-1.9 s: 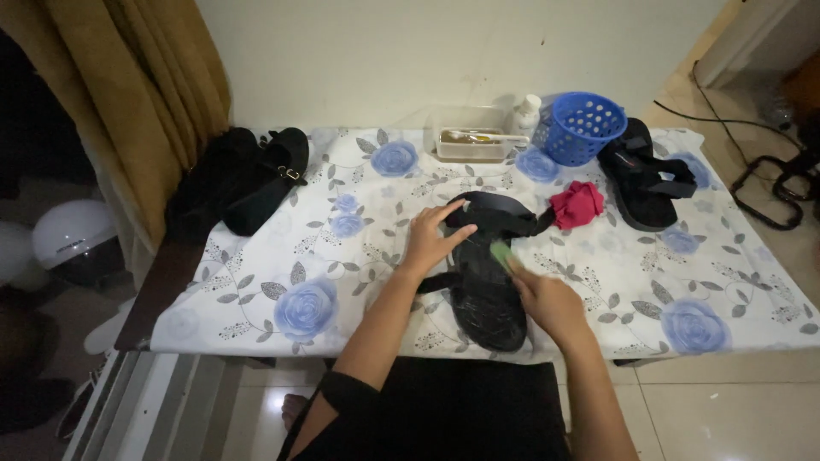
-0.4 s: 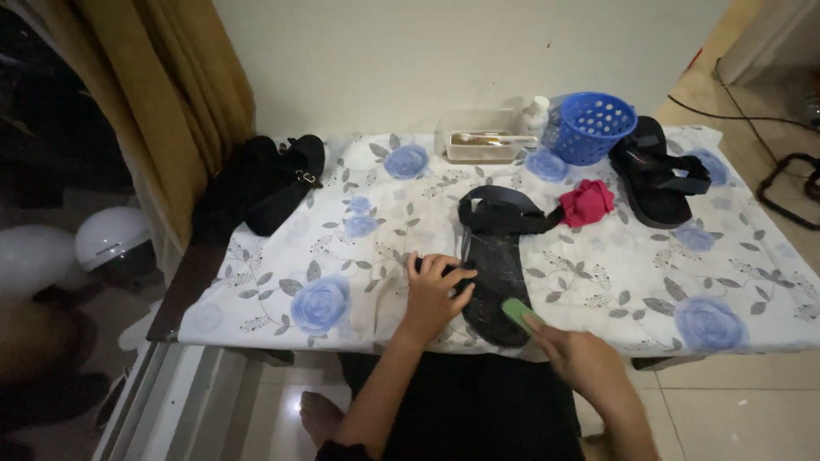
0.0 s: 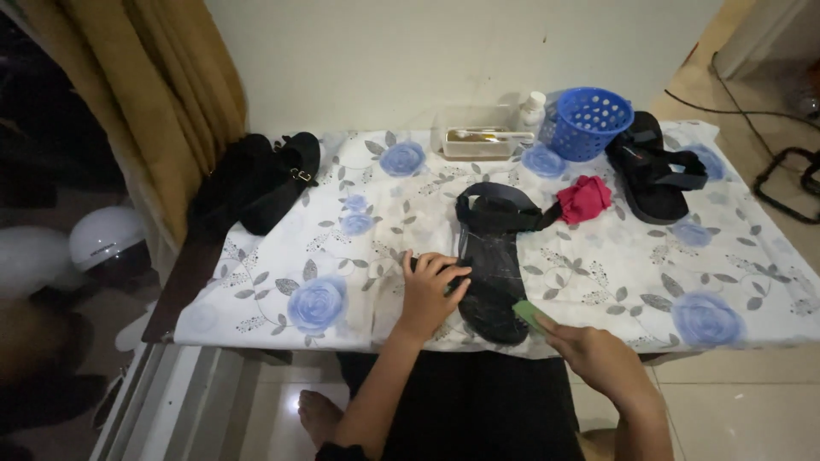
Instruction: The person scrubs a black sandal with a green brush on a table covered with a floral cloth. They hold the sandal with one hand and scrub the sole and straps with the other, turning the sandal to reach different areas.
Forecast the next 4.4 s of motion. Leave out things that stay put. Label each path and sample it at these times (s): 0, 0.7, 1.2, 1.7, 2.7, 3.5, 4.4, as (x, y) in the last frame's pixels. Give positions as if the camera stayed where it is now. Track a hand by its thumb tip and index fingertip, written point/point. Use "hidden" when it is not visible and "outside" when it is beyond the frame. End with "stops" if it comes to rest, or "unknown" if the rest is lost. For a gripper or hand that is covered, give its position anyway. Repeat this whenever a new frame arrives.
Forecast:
black strapped sandal: (492, 262) (495, 260) (496, 220) (509, 245) (507, 241) (504, 238) (519, 236)
green scrub brush: (532, 318) (562, 290) (587, 286) (599, 287) (518, 141) (477, 116) (568, 283)
left hand: (468, 281)/(469, 273) (490, 292)/(489, 279) (503, 225)/(511, 215) (517, 207)/(508, 181) (460, 245)/(464, 211) (477, 281)/(469, 218) (490, 280)/(493, 258)
right hand: (551, 342)/(538, 323) (562, 311)/(571, 278) (585, 308)/(596, 280) (597, 306)/(609, 284) (528, 153)/(526, 145) (491, 125)/(483, 120) (574, 313)/(577, 288)

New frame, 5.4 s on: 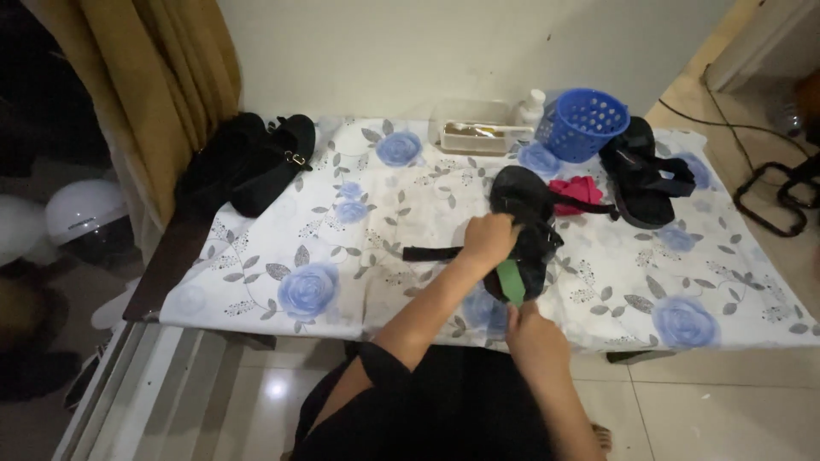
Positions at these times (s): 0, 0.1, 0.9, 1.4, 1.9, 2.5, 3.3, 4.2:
black strapped sandal: (520, 232) (521, 233) (501, 253) stops
green scrub brush: (512, 287) (521, 288) (539, 309) (539, 295) (521, 319) (518, 310) (545, 318) (515, 306)
left hand: (522, 225)/(510, 229) (524, 229)/(509, 239) (519, 244)/(533, 219) (520, 253)/(521, 216) (514, 252)/(518, 220) (516, 253)/(516, 223) (516, 255)/(517, 229) (514, 257)/(516, 231)
right hand: (510, 308)/(524, 316) (518, 307)/(530, 331) (537, 340)/(557, 351) (538, 314)/(550, 334) (523, 346)/(539, 355) (516, 336)/(537, 349) (549, 354)/(571, 365) (532, 345)/(532, 345)

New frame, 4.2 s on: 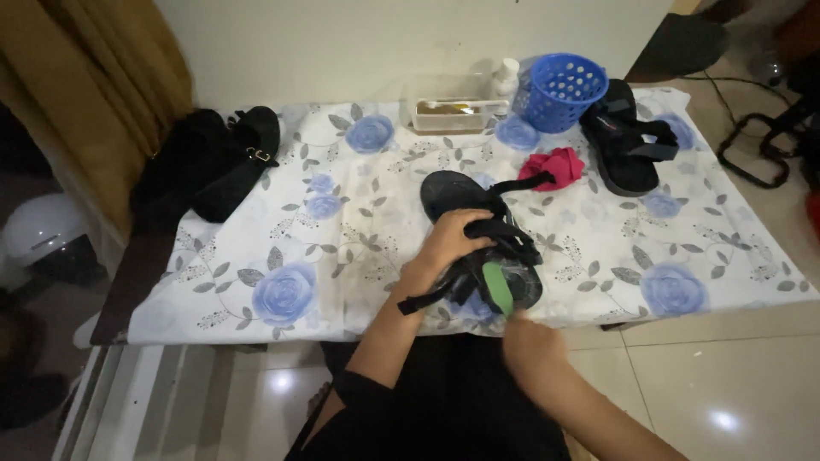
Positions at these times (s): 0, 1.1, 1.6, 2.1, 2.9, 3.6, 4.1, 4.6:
black strapped sandal: (482, 239) (480, 241) (481, 242) (481, 245) (496, 241) (482, 243) (472, 243) (464, 233)
green scrub brush: (500, 291) (500, 294) (506, 309) (506, 301) (583, 272) (557, 275) (540, 262) (574, 229)
left hand: (494, 242)/(495, 214) (493, 244)/(493, 215) (494, 245)/(496, 218) (491, 241)/(495, 219) (463, 263)/(450, 228) (420, 268)/(404, 226) (414, 238)/(415, 218) (409, 201)/(401, 170)
right hand: (519, 330)/(519, 329) (524, 338)/(524, 319) (528, 363)/(529, 348) (529, 340)/(530, 344) (590, 298)/(573, 311) (560, 306)/(557, 314) (551, 295)/(549, 302) (585, 258)/(590, 255)

